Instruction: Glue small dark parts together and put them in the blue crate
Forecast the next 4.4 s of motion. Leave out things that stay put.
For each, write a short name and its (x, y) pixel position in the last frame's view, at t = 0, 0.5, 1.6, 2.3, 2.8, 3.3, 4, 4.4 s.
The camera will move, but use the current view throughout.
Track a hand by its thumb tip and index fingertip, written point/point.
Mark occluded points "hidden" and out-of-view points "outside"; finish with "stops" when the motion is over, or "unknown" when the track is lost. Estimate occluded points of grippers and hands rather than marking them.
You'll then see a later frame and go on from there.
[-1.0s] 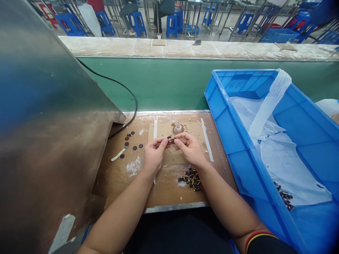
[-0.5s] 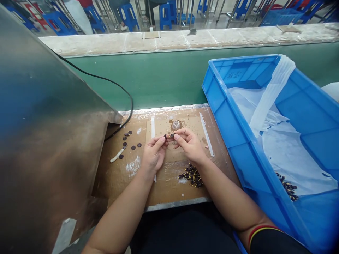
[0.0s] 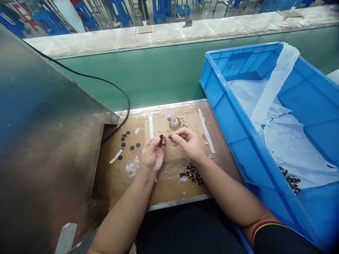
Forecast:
small black and gold part: (170, 137) (178, 127) (212, 149) (208, 159) (190, 124) (182, 124) (173, 135) (170, 137)
left hand: (161, 137)/(160, 137) (163, 136)/(163, 136) (193, 237)/(197, 230) outside unknown
right hand: (173, 136)/(173, 136) (179, 128)/(179, 127) (218, 152)/(215, 144) (208, 161)/(212, 153) (192, 126)/(194, 121) (185, 126)/(184, 122) (175, 137)/(174, 133) (173, 140)/(171, 136)

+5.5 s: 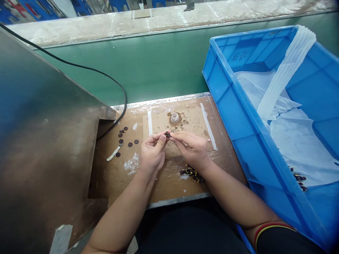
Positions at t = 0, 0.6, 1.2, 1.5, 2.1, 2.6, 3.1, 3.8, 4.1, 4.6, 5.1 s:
small dark round disc: (167, 135) (169, 134) (168, 134) (168, 135) (168, 137) (171, 157) (172, 155) hidden hidden hidden hidden
small black and gold part: (169, 136) (171, 135) (170, 137) (171, 138) (172, 137) (185, 122) (186, 122) (176, 113) (174, 115) (173, 116) (177, 115)
left hand: (168, 136)/(165, 134) (171, 138)/(169, 132) (168, 140)/(168, 136) (169, 140)/(168, 136) (168, 140)/(166, 136) (163, 141)/(165, 139) (172, 158)/(175, 154) (166, 150)/(175, 148) unknown
right hand: (174, 141)/(168, 137) (176, 140)/(169, 136) (175, 143)/(172, 141) (174, 142)/(172, 139) (175, 141)/(174, 134) (187, 126)/(187, 121) (186, 125)/(187, 121) (180, 115)/(174, 113) (179, 116)/(173, 114) (178, 117)/(171, 115) (181, 116)/(177, 113)

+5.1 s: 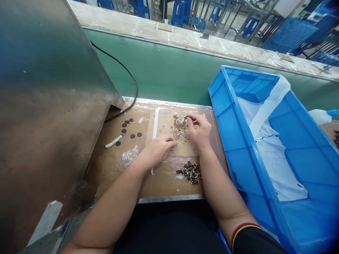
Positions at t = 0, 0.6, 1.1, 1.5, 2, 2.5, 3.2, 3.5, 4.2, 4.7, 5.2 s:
small dark round disc: hidden (173, 144) (174, 144) (176, 135) (174, 129) (173, 131) (171, 131) (169, 130) (171, 130) stops
small black and gold part: (186, 117) (183, 119) (189, 114) (194, 120) (182, 130) (178, 133) (182, 130) (176, 133) stops
left hand: (174, 147)/(179, 146) (173, 145)/(178, 143) (175, 145)/(180, 142) (176, 139)/(176, 131) (175, 134)/(172, 128) (173, 133)/(169, 131) (170, 133)/(168, 132) (167, 132)/(165, 129) (169, 133)/(165, 130) (171, 133)/(167, 131) (172, 135)/(170, 131)
right hand: (190, 119)/(186, 116) (186, 120)/(182, 118) (193, 119)/(190, 113) (199, 121)/(197, 118) (186, 131)/(184, 128) (181, 135)/(180, 131) (185, 133)/(183, 128) (179, 138)/(178, 131) (177, 137)/(176, 132) (178, 138)/(175, 133) (180, 139)/(176, 133)

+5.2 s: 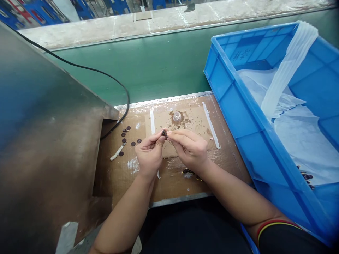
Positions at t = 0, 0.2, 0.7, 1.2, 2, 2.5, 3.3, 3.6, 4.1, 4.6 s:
small dark round disc: (164, 133) (165, 132) (163, 134) (164, 135) (163, 136) (162, 136) (170, 130) (170, 131) (171, 131) (173, 134)
small black and gold part: (166, 134) (166, 133) (165, 134) (165, 136) (164, 137) (164, 136) (171, 130) (171, 131) (173, 130) (175, 132)
left hand: (166, 137)/(163, 133) (166, 137)/(164, 131) (164, 140)/(164, 134) (164, 141)/(163, 134) (163, 140)/(164, 135) (165, 141)/(164, 134) (170, 143)/(172, 130) (169, 143)/(172, 130) (172, 139)/(170, 130) (174, 138)/(171, 132)
right hand: (174, 141)/(166, 136) (174, 139)/(166, 135) (173, 145)/(165, 140) (173, 145)/(166, 142) (169, 148)/(162, 145) (170, 144)/(163, 143) (177, 133)/(172, 130) (177, 132)/(172, 130) (178, 132)/(174, 128) (179, 131)/(175, 126)

